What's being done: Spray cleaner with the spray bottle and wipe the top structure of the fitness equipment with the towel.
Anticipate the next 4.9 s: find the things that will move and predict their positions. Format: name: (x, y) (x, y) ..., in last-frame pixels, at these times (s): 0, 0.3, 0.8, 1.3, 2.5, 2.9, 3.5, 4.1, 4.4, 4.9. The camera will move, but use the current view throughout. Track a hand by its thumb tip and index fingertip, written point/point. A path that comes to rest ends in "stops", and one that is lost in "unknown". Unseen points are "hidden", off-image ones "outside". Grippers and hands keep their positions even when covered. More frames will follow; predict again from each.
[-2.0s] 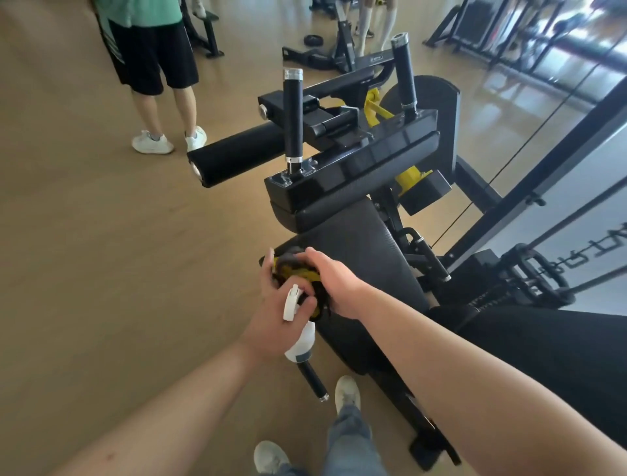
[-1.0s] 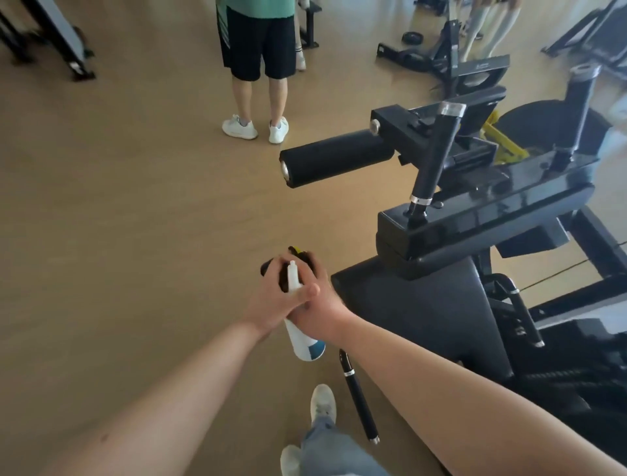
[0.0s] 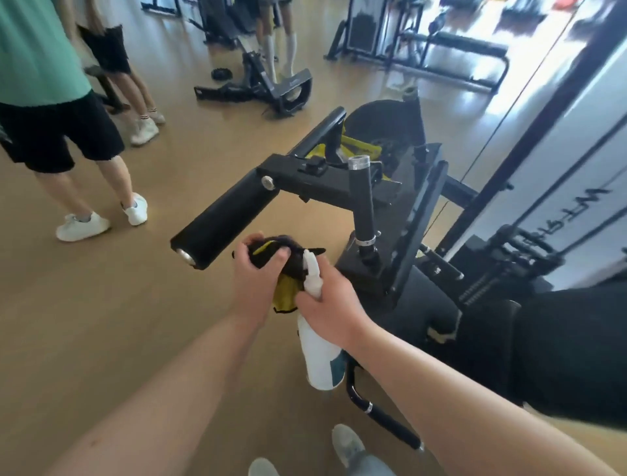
white spray bottle: (319, 343) (355, 330) (376, 318) (396, 301) (405, 297) (406, 297) (410, 298) (413, 288) (435, 252) (451, 199)
gray and yellow towel: (281, 265) (328, 244) (351, 245) (354, 189) (352, 233) (367, 234) (381, 239) (355, 197) (338, 206) (381, 149)
left hand: (284, 248)/(263, 234) (317, 206)/(309, 202) (353, 208)/(363, 213) (330, 127)/(374, 157) (353, 228)/(355, 205) (385, 223)/(371, 200) (379, 246)/(383, 236) (322, 167)/(347, 172) (332, 166)/(353, 169) (375, 128)/(385, 122)
right hand: (301, 293)/(299, 271) (351, 263)/(360, 264) (381, 247)/(382, 252) (391, 235)/(396, 232) (399, 239)/(404, 223) (397, 236)/(399, 221) (401, 238)/(404, 224) (403, 226)/(407, 212) (417, 200)/(413, 183) (432, 151)/(432, 147)

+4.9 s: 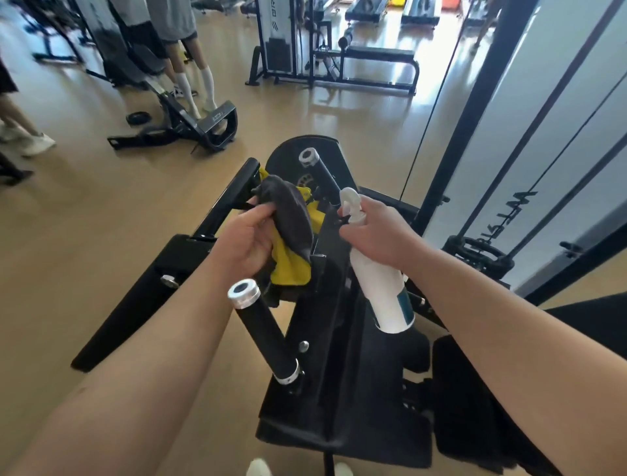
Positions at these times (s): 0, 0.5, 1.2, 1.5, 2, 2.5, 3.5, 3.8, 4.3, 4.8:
white spray bottle: (380, 280) (371, 257) (373, 262) (374, 269) (378, 267) (370, 267) (354, 318) (357, 381) outside (124, 391)
gray and yellow towel: (288, 229) (314, 208) (323, 210) (336, 196) (345, 201) (323, 182) (296, 224) (259, 256) (206, 344) (124, 317)
left hand: (274, 207)/(285, 196) (309, 189)/(316, 164) (324, 197)/(324, 172) (347, 186)/(340, 183) (351, 206)/(353, 200) (300, 193)/(301, 185) (293, 223)/(292, 211) (252, 257)/(257, 248) (202, 314)/(211, 306) (120, 324)/(128, 297)
right hand: (345, 227)/(346, 218) (337, 210)/(342, 204) (346, 207)/(354, 213) (349, 216)/(352, 215) (360, 218)/(358, 210) (347, 213)/(350, 207) (328, 255)/(331, 255) (317, 301)/(325, 298) (235, 428)/(253, 402) (99, 338)/(112, 322)

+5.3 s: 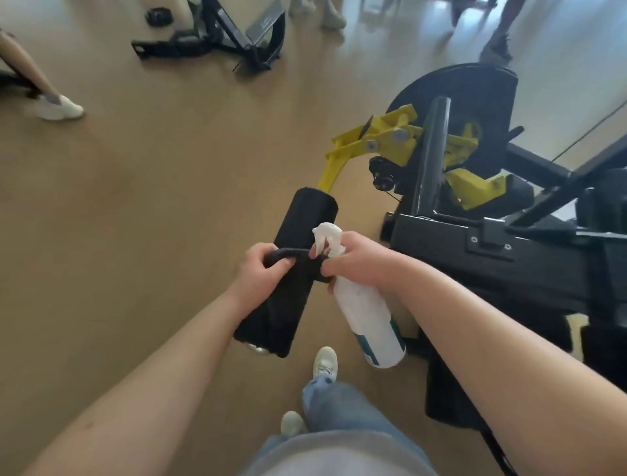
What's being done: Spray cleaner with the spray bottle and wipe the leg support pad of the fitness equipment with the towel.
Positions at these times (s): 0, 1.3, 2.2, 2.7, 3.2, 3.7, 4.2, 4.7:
white spray bottle: (364, 312) (301, 252) (298, 241) (291, 256) (285, 296) (275, 362) (270, 416) (279, 416)
gray and yellow towel: (296, 267) (284, 200) (275, 193) (290, 217) (272, 215) (259, 245) (260, 266) (278, 317)
left hand: (293, 256)/(285, 262) (287, 186)/(292, 192) (272, 171)/(280, 179) (284, 227)/(288, 221) (278, 210)/(278, 213) (260, 229)/(264, 237) (264, 256)/(267, 260) (266, 322)/(283, 306)
right hand: (325, 270)/(322, 262) (299, 213)/(305, 216) (291, 205)/(301, 209) (287, 219)/(295, 225) (281, 255)/(288, 259) (269, 310)/(277, 309) (247, 363)/(258, 352) (274, 354)/(284, 349)

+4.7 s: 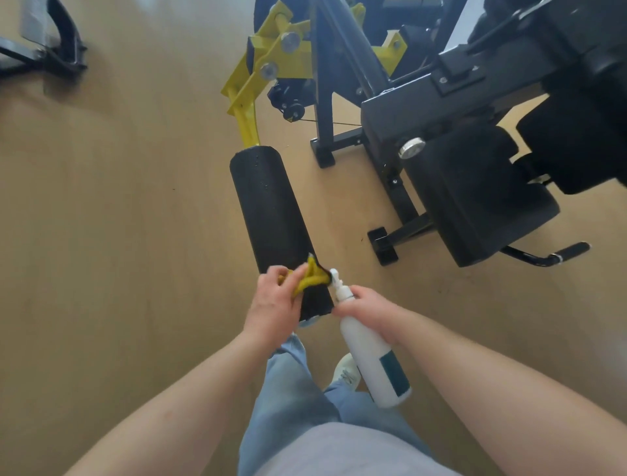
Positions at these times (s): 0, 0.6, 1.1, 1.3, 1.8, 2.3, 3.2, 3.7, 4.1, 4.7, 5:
white spray bottle: (372, 351) (339, 298) (313, 239) (307, 221) (302, 211) (310, 233) (345, 299) (324, 245) (319, 240) (340, 295) (350, 307)
gray and yellow towel: (308, 280) (287, 274) (272, 236) (266, 217) (258, 170) (258, 148) (273, 253) (248, 154) (250, 148) (274, 260) (287, 302)
left hand: (300, 292)/(304, 267) (318, 287)/(313, 265) (293, 234)/(298, 232) (287, 217)/(286, 206) (270, 166)/(268, 152) (271, 145)/(267, 154) (296, 256)/(282, 259) (263, 153)/(250, 151) (269, 159)/(266, 154) (307, 275)/(302, 275) (317, 330)/(314, 330)
right hand: (330, 310)/(334, 300) (309, 262)/(314, 254) (287, 211)/(293, 202) (284, 193)/(290, 183) (280, 187)/(280, 182) (285, 207)/(286, 204) (314, 274)/(314, 267) (292, 222)/(293, 204) (290, 218)/(289, 198) (309, 276)/(299, 259) (317, 284)/(314, 273)

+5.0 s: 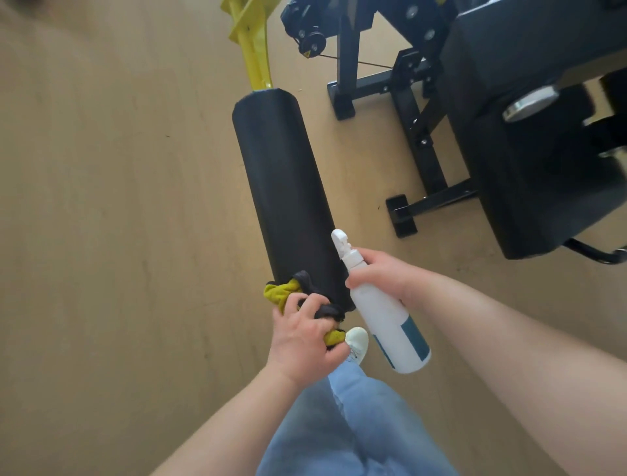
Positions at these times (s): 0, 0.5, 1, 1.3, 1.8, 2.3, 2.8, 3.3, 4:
white spray bottle: (386, 316) (375, 311) (327, 216) (299, 164) (303, 167) (309, 191) (345, 263) (387, 357) (394, 357)
gray and yellow towel: (304, 299) (282, 256) (236, 159) (231, 137) (226, 132) (229, 142) (247, 177) (265, 246) (300, 290)
left hand: (341, 338)/(335, 335) (295, 253)/(290, 251) (250, 150)/(230, 151) (228, 125)/(237, 131) (235, 124)/(213, 122) (238, 143)/(224, 122) (258, 179)/(245, 156) (279, 247)/(265, 223) (347, 309)/(335, 300)
right hand: (344, 283)/(341, 268) (323, 275)/(317, 257) (284, 176)/(282, 164) (264, 122)/(268, 121) (259, 121)/(266, 126) (263, 142)/(277, 148) (291, 208)/(305, 214) (320, 301)/(329, 294) (348, 295)/(354, 289)

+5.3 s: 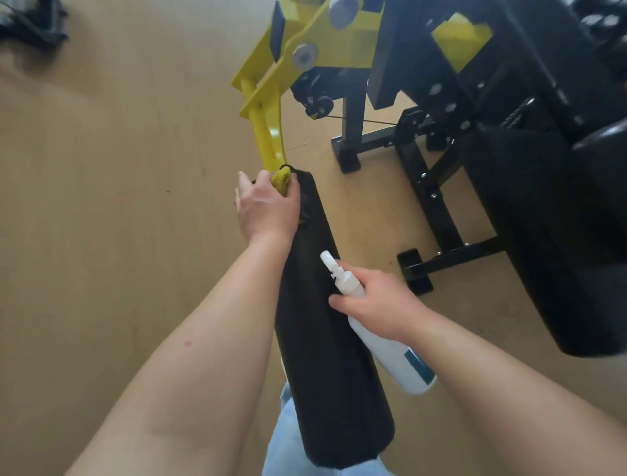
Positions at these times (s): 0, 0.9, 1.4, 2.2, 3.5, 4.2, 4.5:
white spray bottle: (387, 343) (403, 392) (402, 373) (428, 423) (392, 382) outside outside
gray and yellow towel: (284, 184) (322, 355) (296, 212) (285, 257) (278, 290) (328, 395) (337, 429)
left hand: (292, 173)/(278, 185) (357, 346)/(344, 362) (307, 200)/(298, 213) (301, 244)/(289, 261) (291, 273)/(276, 290) (347, 377)/(327, 394) (402, 438)/(372, 426)
right hand: (332, 295)/(326, 261) (361, 350)/(363, 343) (359, 333)/(359, 324) (380, 381)/(376, 366) (341, 327)/(338, 315) outside/(401, 473) (408, 427)/(411, 410)

